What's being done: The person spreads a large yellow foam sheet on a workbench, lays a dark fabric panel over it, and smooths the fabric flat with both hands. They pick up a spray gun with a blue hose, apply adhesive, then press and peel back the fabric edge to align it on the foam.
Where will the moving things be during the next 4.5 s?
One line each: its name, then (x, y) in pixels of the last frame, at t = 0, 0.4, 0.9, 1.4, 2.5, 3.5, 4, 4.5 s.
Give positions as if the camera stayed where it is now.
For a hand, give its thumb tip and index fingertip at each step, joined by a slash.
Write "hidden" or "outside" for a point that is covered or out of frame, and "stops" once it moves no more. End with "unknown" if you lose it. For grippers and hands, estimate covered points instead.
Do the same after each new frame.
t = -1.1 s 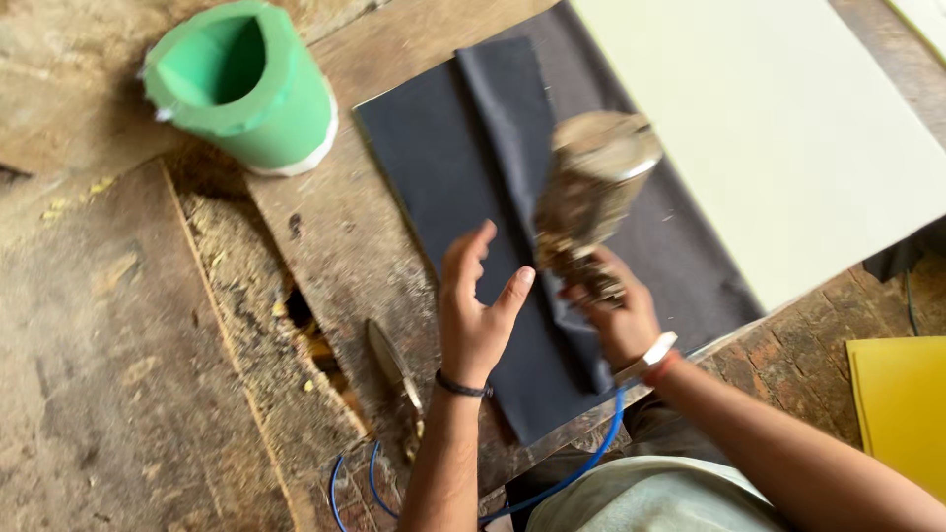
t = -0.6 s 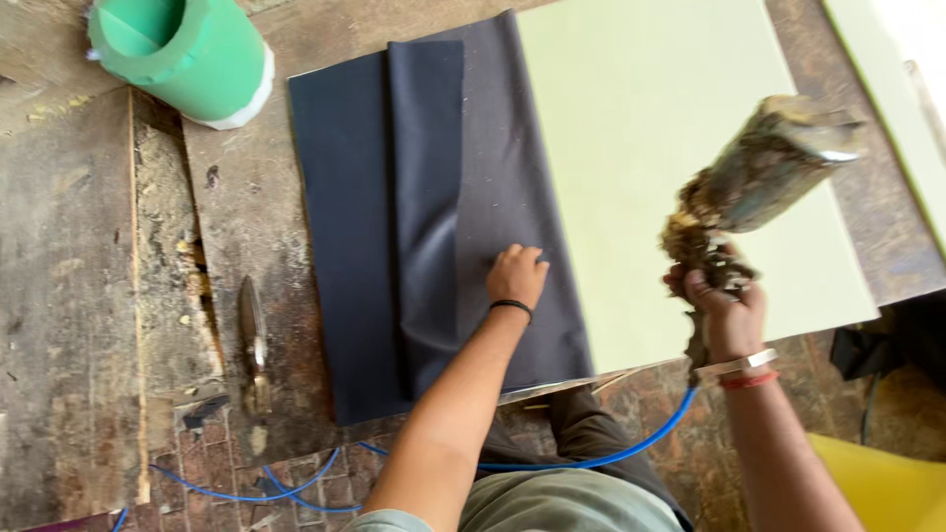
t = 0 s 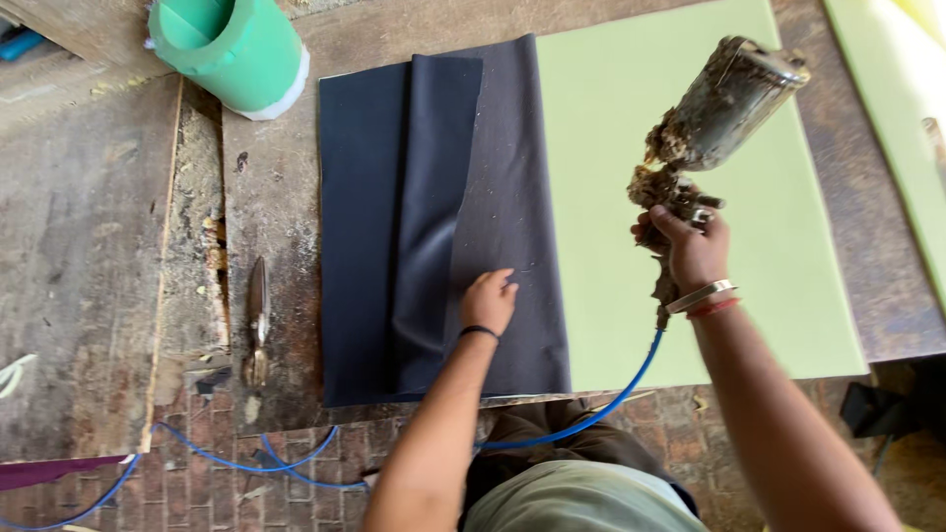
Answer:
metal spray gun: (695, 155) (698, 148) (694, 169) (692, 106) outside (788, 292) (880, 293) outside
blue air hose: (584, 424) (586, 434) (557, 443) (570, 383) (730, 356) (644, 520) (699, 513) (730, 431)
left hand: (511, 284)/(508, 271) (488, 258)/(485, 260) (542, 274)/(538, 273) (450, 272)/(432, 264) (577, 365)/(570, 374) (527, 447)/(517, 432) (580, 422)/(568, 405) (589, 392)/(576, 379)
right hand: (658, 210)/(656, 199) (662, 208)/(667, 189) (654, 223)/(656, 211) (651, 158)/(657, 155) (918, 123)/(913, 124) (744, 351)/(758, 308) (831, 351)/(840, 331) outside

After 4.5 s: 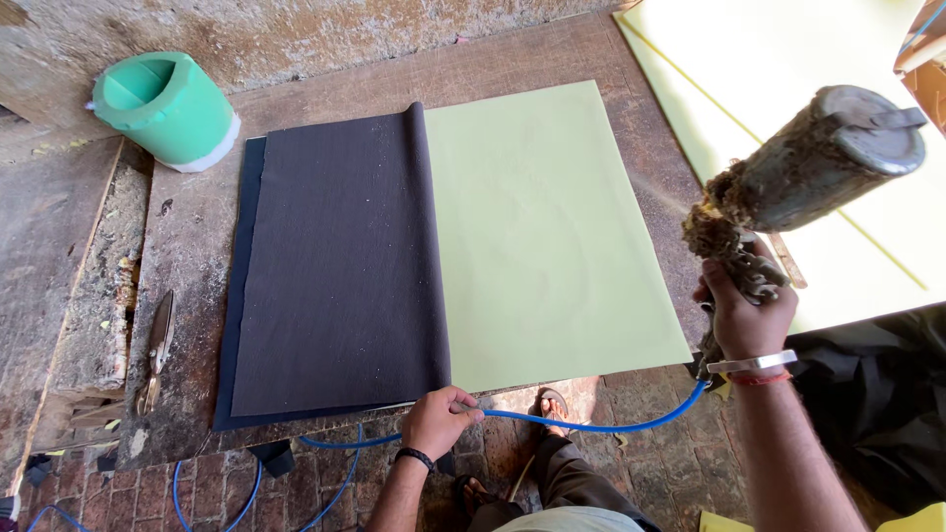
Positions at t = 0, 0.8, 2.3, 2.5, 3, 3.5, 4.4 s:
metal spray gun: (769, 199) (685, 159) (142, 291) (146, 293) (189, 297) (128, 314) (128, 314)
blue air hose: (584, 427) (564, 409) outside outside (186, 471) (119, 485) (119, 485)
dark fabric panel: (340, 269) (340, 269) (340, 269) (340, 269) (340, 269) (348, 305) (412, 307)
left hand: (482, 416)/(473, 406) (466, 437)/(454, 423) (202, 387)/(197, 378) (197, 371)/(194, 359) (237, 375)/(231, 368) (225, 381)/(232, 373) (431, 396)/(429, 362)
right hand: (707, 265)/(717, 246) (647, 233)/(652, 217) (212, 373)/(209, 339) (272, 352)/(280, 334) (329, 417)/(359, 372) (359, 421)/(362, 407) (728, 372)/(728, 374)

